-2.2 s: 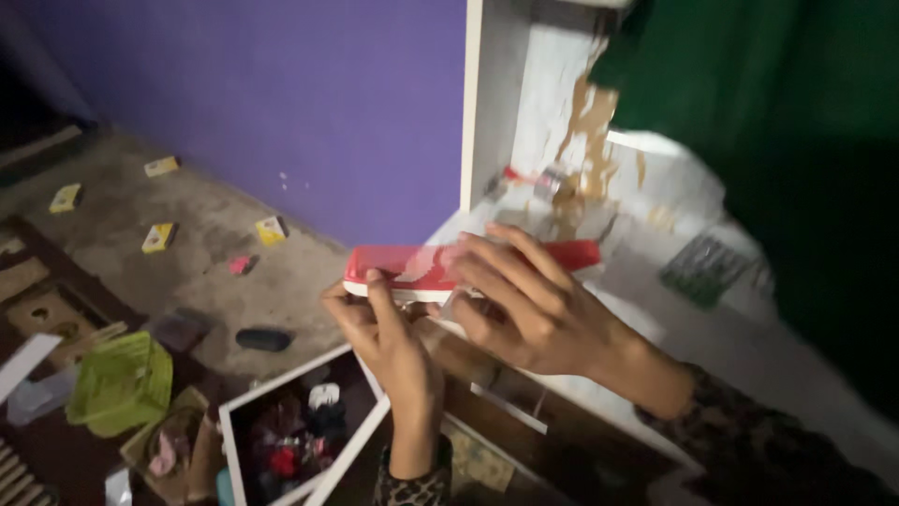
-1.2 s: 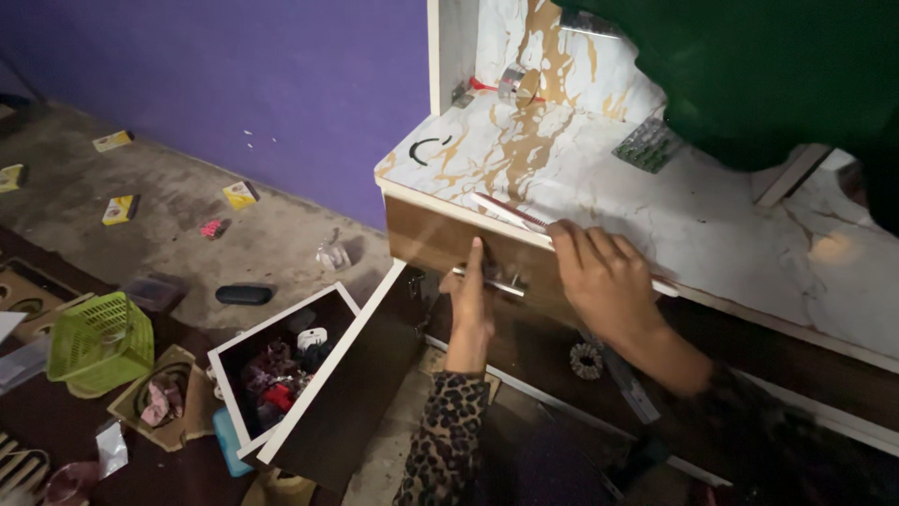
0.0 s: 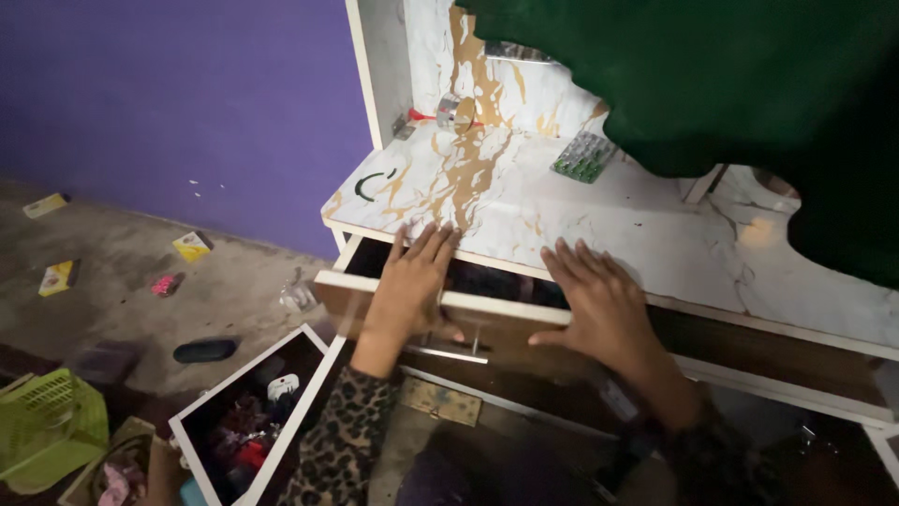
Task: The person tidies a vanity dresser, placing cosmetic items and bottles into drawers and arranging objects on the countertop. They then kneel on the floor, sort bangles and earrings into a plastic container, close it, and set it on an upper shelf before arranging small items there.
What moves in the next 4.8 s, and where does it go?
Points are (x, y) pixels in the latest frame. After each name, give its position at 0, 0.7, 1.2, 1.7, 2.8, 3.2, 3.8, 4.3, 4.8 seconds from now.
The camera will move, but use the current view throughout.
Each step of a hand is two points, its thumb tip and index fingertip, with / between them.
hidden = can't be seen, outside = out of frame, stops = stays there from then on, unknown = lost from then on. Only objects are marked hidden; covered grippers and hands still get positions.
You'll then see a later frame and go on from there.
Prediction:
brown drawer with metal handle: (466, 323) (492, 290) (528, 303) (528, 303) hidden hidden hidden hidden hidden
left hand: (455, 341)/(454, 226) (438, 250)/(441, 223) (460, 263)/(455, 215) (752, 362)/(760, 353) outside outside outside outside outside
right hand: (533, 346)/(549, 250) (526, 272)/(543, 239) (542, 272)/(538, 243) (752, 347)/(757, 304) outside outside outside outside outside

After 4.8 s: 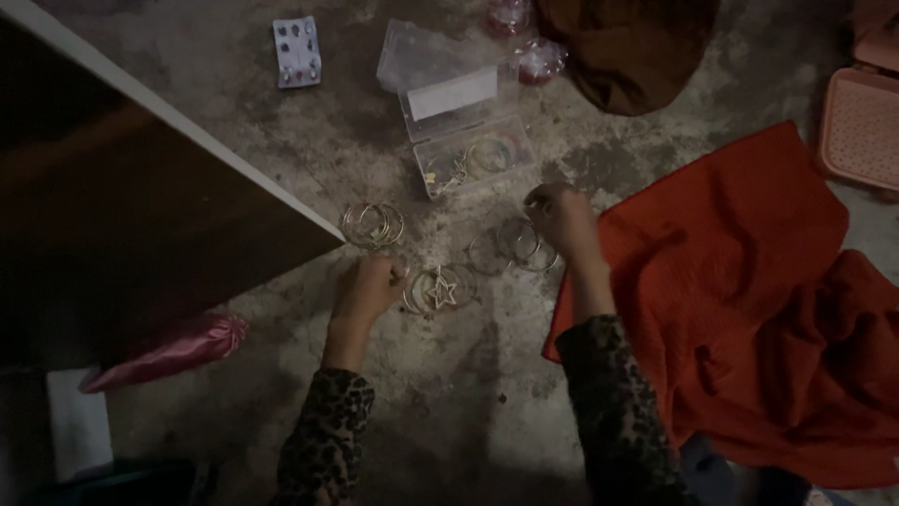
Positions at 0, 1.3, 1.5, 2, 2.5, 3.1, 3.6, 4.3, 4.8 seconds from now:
clear hinged plastic box with white label: (468, 139) (494, 195) (494, 192) (495, 201) (515, 196) (518, 187) (508, 192) stops
thin colored bangles: (489, 155) (489, 155) (489, 155) (489, 155) (489, 155) hidden hidden (524, 198) (528, 209)
silver flame-shaped earrings: (457, 171) (481, 221) (485, 230) (536, 202) (611, 193) (638, 203) stops
small gold earring: (431, 179) hidden hidden hidden hidden hidden (416, 242) (409, 252) (409, 252)
left hand: (406, 281)/(397, 275) (456, 238)/(454, 235) (458, 235)/(456, 231) (468, 234)/(465, 227) (455, 241)/(452, 228) (459, 253)/(453, 242) (423, 240)/(408, 236) (500, 242)/(491, 248) (498, 236)/(493, 235)
right hand: (530, 215)/(532, 200) (481, 250)/(477, 242) (487, 232)/(485, 224) (554, 191)/(546, 187) (617, 194)/(617, 185) (520, 231)/(532, 218) (521, 223)/(528, 217) (538, 218)/(534, 210) (520, 232)/(519, 223)

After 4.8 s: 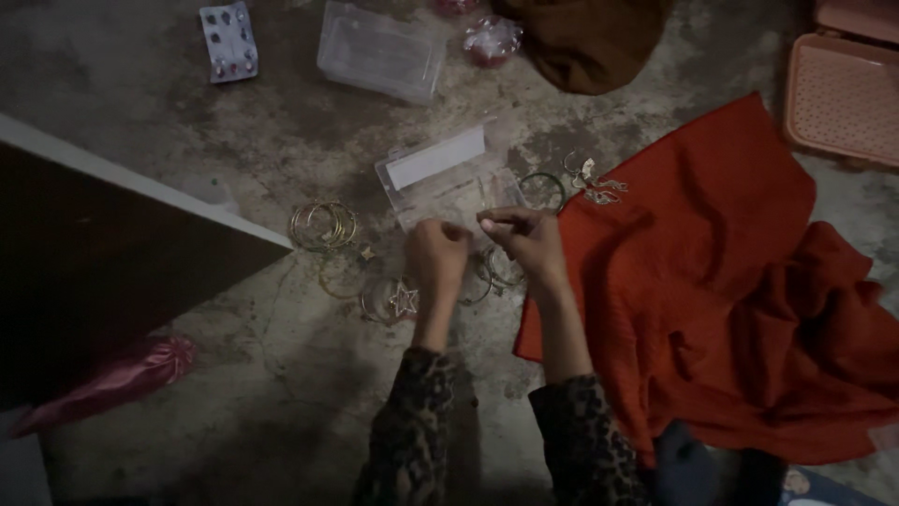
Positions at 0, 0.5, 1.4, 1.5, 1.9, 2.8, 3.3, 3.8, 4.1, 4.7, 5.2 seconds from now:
bunch of gold bangles: (323, 225) (323, 225) (323, 225) (323, 225) (337, 242) (413, 238) (413, 238) (383, 246) (389, 242) (354, 249) (350, 249)
thin colored bangles: (489, 200) (473, 212) (430, 228) (431, 221) (451, 214) stops
left hand: (462, 230)/(457, 229) (430, 215)/(429, 212) (343, 243)/(341, 240) (358, 245)/(340, 226) (367, 254)/(345, 234) (411, 226)/(423, 229) (410, 233)/(415, 231) (372, 237)/(381, 232) (370, 231)/(384, 229) (357, 262)/(351, 249) (380, 295)/(366, 299)
right hand: (483, 225)/(482, 215) (460, 228)/(461, 218) (416, 255)/(420, 241) (433, 246)/(429, 235) (447, 235)/(447, 213) (434, 220)/(422, 226) (436, 228)/(427, 230) (476, 217)/(465, 212) (450, 212)/(452, 208) (407, 278)/(404, 270) (451, 280)/(444, 263)

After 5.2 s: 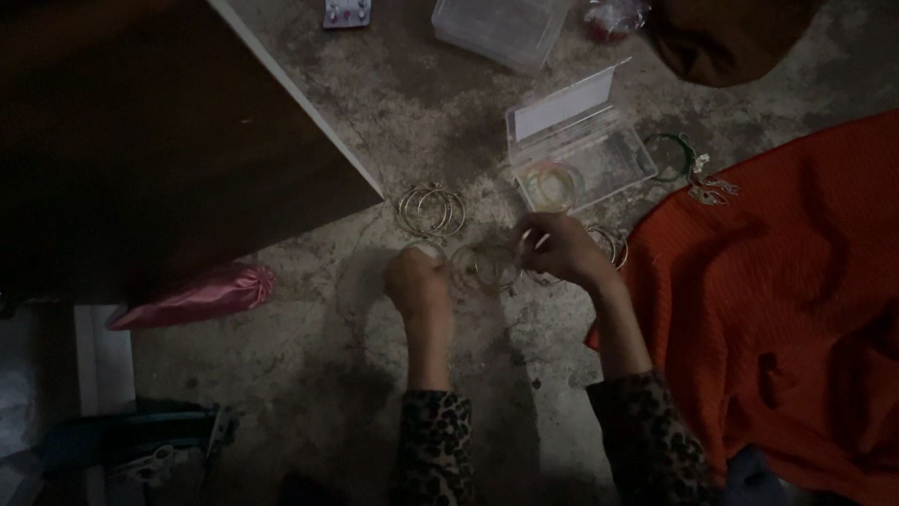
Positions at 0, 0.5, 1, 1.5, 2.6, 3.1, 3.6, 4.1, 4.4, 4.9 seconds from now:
left hand: (444, 263)/(429, 264) (442, 251)/(433, 260) (434, 229)/(424, 226) (433, 206)/(426, 200) (509, 218)/(502, 208) (466, 256)/(456, 253) (464, 260)/(455, 257) (472, 213)/(466, 205) (506, 200)/(499, 191) (484, 203)/(474, 192)
right hand: (521, 258)/(516, 241) (525, 263)/(527, 250) (470, 258)/(459, 241) (581, 170)/(583, 166) (584, 186)/(584, 175) (574, 189)/(575, 173) (570, 156)/(572, 165) (590, 174)/(579, 171) (562, 212)/(559, 203) (569, 183)/(569, 173)

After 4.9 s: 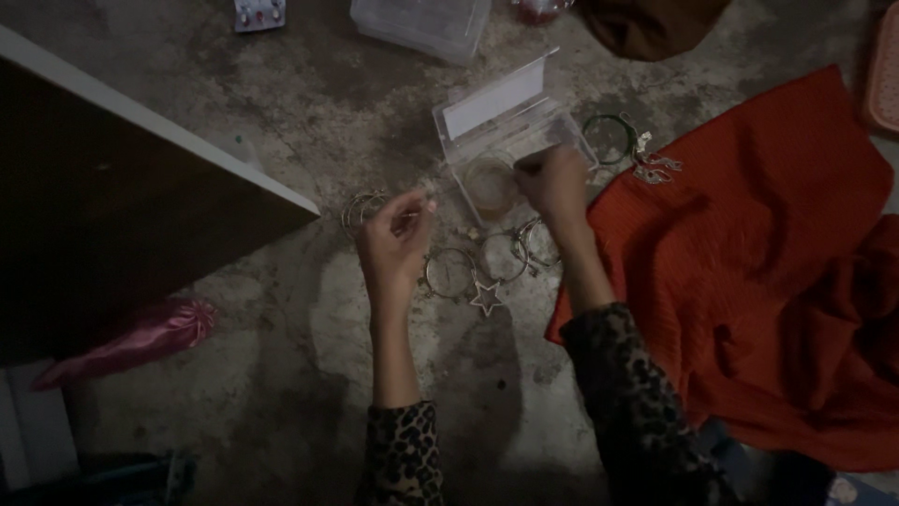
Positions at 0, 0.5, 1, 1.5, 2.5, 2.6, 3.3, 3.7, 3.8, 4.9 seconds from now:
bunch of gold bangles: (364, 215) (364, 215) (364, 215) (364, 215) (364, 215) (364, 215) (364, 215) (364, 215) (364, 215) (384, 217)
bunch of silver bangles: (539, 243) (539, 243) (547, 250) (534, 242) (544, 154) stops
silver charm bangle: (449, 273) (449, 273) (449, 273) (449, 271) (468, 256) (467, 258) (482, 217) (541, 154) (539, 152) hidden
left hand: (431, 204)/(421, 193) (448, 211)/(441, 200) (451, 238)/(441, 229) (440, 275)/(432, 239) (448, 247)/(448, 233) (446, 246)/(447, 232) (454, 207)/(439, 192) (393, 223)/(384, 213) (383, 228)/(376, 219) (405, 239)/(402, 232)
right hand: (519, 171)/(518, 160) (598, 186)/(601, 176) (552, 237)/(559, 222) (549, 237)/(542, 220) (572, 136)/(563, 124) (569, 137)/(560, 124) (495, 216)/(496, 222) (562, 153)/(549, 143) (552, 161)/(542, 155) (456, 222)/(453, 209)

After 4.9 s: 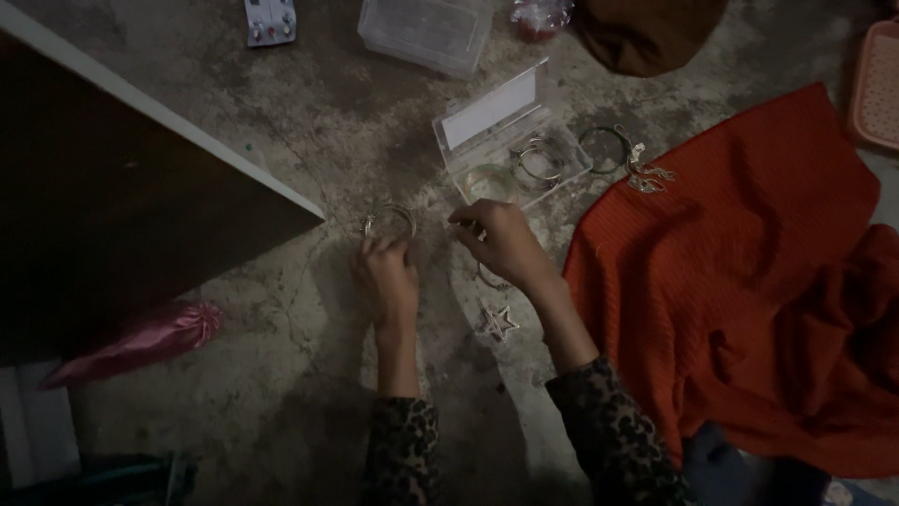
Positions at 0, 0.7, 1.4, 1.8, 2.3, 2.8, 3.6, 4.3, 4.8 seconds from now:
bunch of gold bangles: (388, 225) (408, 231) (436, 221) (495, 185) (537, 159) (546, 157) stops
thin silver bangle: (493, 270) (493, 270) (493, 270) (493, 270) (493, 270) (505, 267) (541, 162) hidden hidden
small gold earring: (472, 241) (472, 241) (472, 241) (472, 241) (472, 241) (472, 241) (470, 242) (496, 211) (518, 188)
left hand: (408, 247)/(404, 240) (410, 224)/(401, 215) (423, 225)/(415, 223) (472, 219)/(463, 202) (478, 262)/(468, 266) (492, 263)/(479, 259) (470, 251)/(463, 226) (491, 229)/(488, 214) (477, 222)/(468, 196)
right hand: (457, 231)/(454, 217) (547, 163)/(544, 154) (464, 211)/(462, 222) (507, 187)/(502, 187) (546, 175)/(541, 170) (512, 255)/(514, 248) (585, 150)/(587, 144) (504, 217)/(503, 202) (516, 201)/(510, 180)

